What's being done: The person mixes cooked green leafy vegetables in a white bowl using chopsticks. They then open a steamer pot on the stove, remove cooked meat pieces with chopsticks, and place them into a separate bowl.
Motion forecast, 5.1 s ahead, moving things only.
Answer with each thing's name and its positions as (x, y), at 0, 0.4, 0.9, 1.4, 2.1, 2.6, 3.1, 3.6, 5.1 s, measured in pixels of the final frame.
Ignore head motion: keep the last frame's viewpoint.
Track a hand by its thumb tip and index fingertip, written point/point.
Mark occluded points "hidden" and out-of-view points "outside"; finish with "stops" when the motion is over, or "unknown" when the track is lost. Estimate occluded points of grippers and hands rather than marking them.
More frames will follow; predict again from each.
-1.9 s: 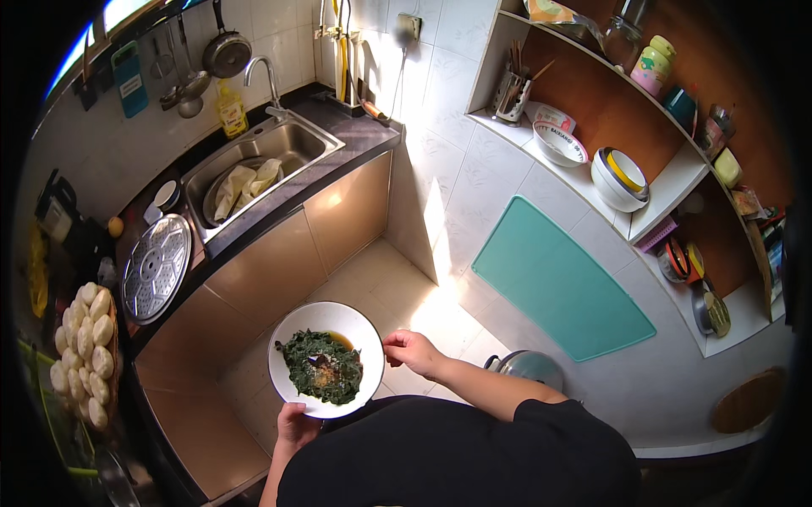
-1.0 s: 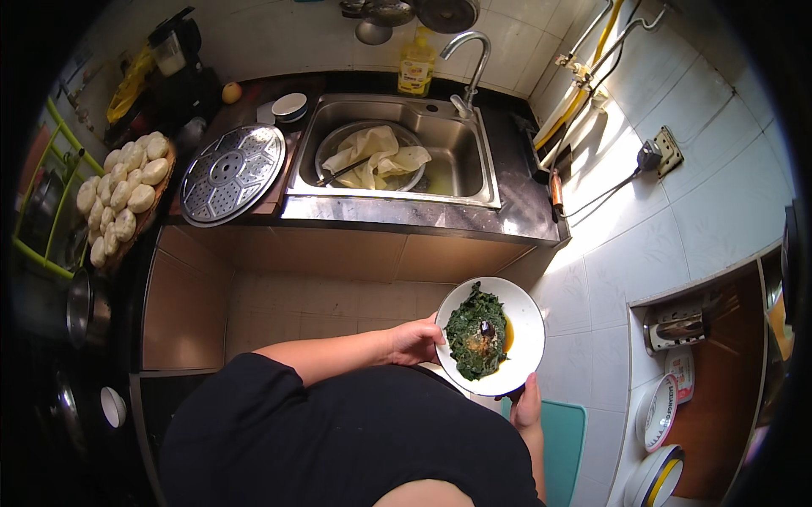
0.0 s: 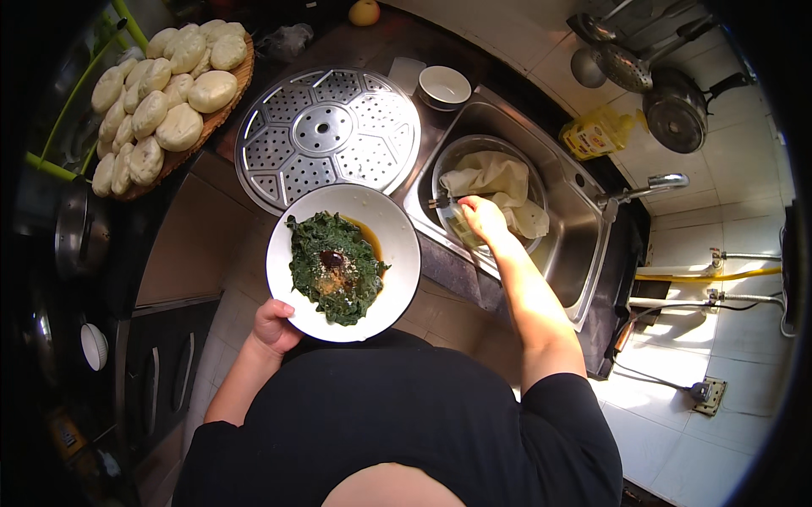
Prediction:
white bowl: (344, 262) (295, 211) (277, 232) (274, 253) (295, 187) (304, 163) stops
pair of black chopsticks: (454, 202) (456, 191) (417, 134) (443, 133) (512, 108) (350, 129) (354, 128) (355, 118) (331, 125)
perforated steel steamer plates: (326, 133) (326, 133) (322, 137) (335, 112) (389, 69) stops
cooked leafy greens: (334, 266) (288, 217) (272, 241) (271, 261) (289, 196) (294, 169) (276, 154) (283, 154) (268, 153)
left hand: (290, 310)/(311, 274) (246, 262)/(269, 226) (245, 293)/(257, 252) (252, 317)/(256, 271) (263, 235)/(275, 208) (256, 169)/(274, 168) (248, 165)/(256, 162) (254, 160)/(257, 149) (252, 154)/(264, 148)
right hand: (464, 208)/(462, 201) (461, 199)/(460, 188) (404, 138)/(419, 136) (423, 83)/(424, 91) (531, 73)/(510, 77) (351, 133)/(353, 145) (339, 135)/(339, 131) (350, 115)/(348, 122) (348, 119)/(344, 127)

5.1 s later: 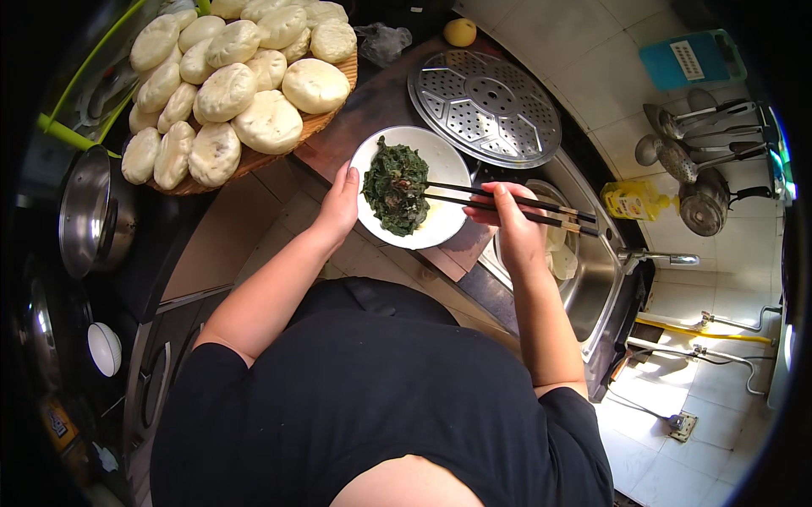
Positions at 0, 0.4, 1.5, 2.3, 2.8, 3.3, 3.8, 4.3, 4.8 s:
pair of black chopsticks: (505, 205) (501, 199) (531, 186) (531, 198) (497, 209) (489, 193) (497, 204) (508, 200) (516, 202)
cooked leafy greens: (396, 188) (418, 186) (417, 185) (414, 187) (399, 189) (398, 190) (410, 188) stops
right hand: (499, 187)/(487, 188) (472, 185)/(467, 185) (514, 169)/(504, 169) (526, 183)/(512, 188) (510, 196)/(493, 198) (484, 177)/(468, 183) (506, 192)/(496, 192) (518, 185)/(503, 188) (526, 189)/(510, 190)

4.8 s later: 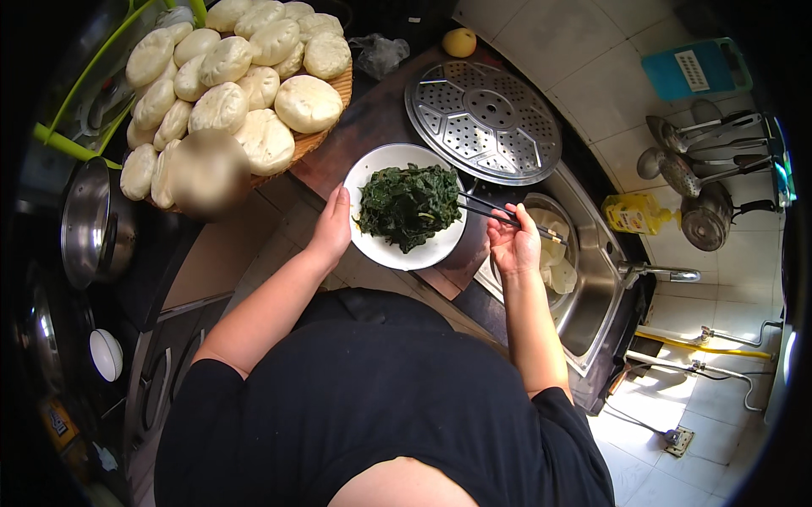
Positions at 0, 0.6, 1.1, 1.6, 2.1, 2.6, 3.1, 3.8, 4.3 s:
pair of black chopsticks: (510, 218) (476, 216) (480, 223) (471, 213) (470, 204) (483, 208) (497, 219) (486, 222) (517, 211)
cooked leafy greens: (409, 204) (396, 208) (392, 217) (396, 210) (400, 207) (401, 209) (400, 205) (397, 207) (420, 201)
right hand: (521, 205)/(505, 206) (462, 192)/(448, 202) (458, 201)/(445, 207) (439, 188)/(434, 192) (437, 188)/(432, 192) (455, 192)/(449, 196) (504, 203)/(486, 207) (458, 200)/(450, 206) (487, 188)/(481, 192)

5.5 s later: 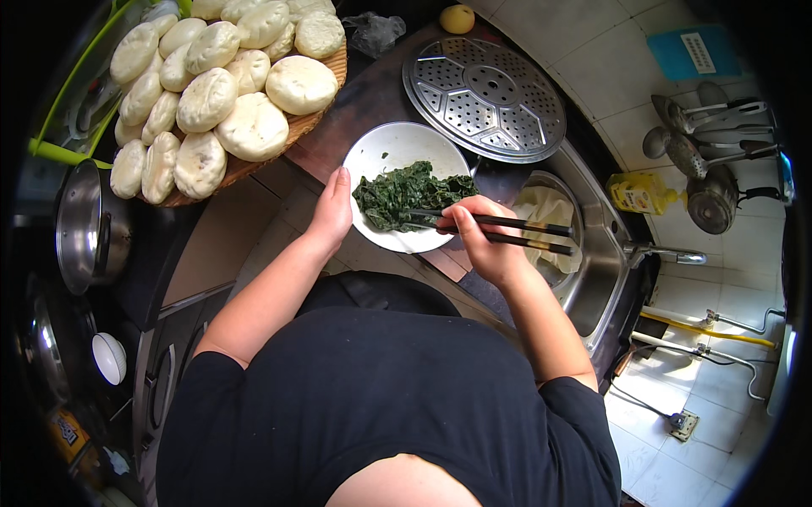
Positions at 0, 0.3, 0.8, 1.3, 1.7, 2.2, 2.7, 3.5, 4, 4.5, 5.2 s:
pair of black chopsticks: (488, 228) (546, 207) (503, 215) (501, 195) (492, 201) (523, 190) (538, 200) (513, 190) (495, 201) (495, 222) (523, 199)
right hand: (460, 207)/(455, 212) (538, 184)/(524, 186) (476, 189)/(462, 194) (500, 176)/(484, 182) (506, 186)/(489, 189) (524, 167)/(505, 173) (521, 178)/(512, 180) (478, 167)/(475, 172) (464, 179)/(463, 182) (456, 205)/(452, 210) (525, 177)/(506, 181)

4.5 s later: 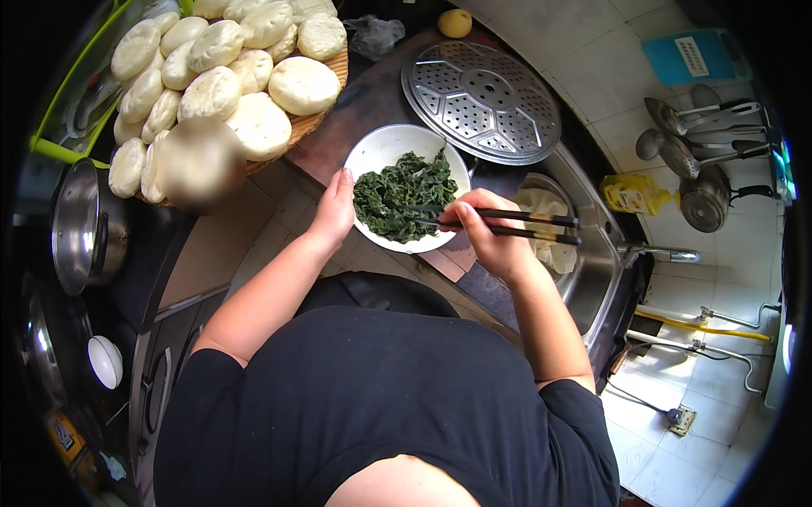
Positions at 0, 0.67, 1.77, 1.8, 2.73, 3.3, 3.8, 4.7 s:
pair of black chopsticks: (495, 222) (522, 199) (502, 216) (506, 216) (546, 182) (471, 231) (496, 210) (545, 201)
right hand: (457, 205)/(453, 210) (524, 178)/(505, 182) (462, 196)/(465, 196) (467, 194)/(471, 195) (536, 157)/(524, 162) (443, 206)/(443, 202) (501, 191)/(484, 195) (527, 182)/(514, 188)

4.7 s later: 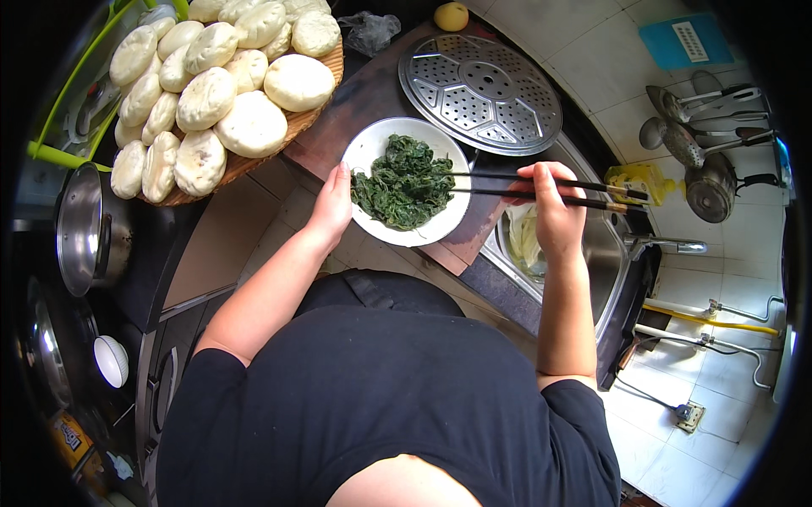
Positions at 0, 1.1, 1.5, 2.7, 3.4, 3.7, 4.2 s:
pair of black chopsticks: (546, 190) (493, 216) (526, 190) (472, 202) (514, 187) (535, 198) (521, 196)
right hand: (526, 171)/(513, 178) (506, 198)/(487, 205) (556, 178)/(532, 177) (477, 177)/(453, 185) (551, 179)/(527, 182) (545, 175)/(528, 188) (486, 177)/(472, 184)

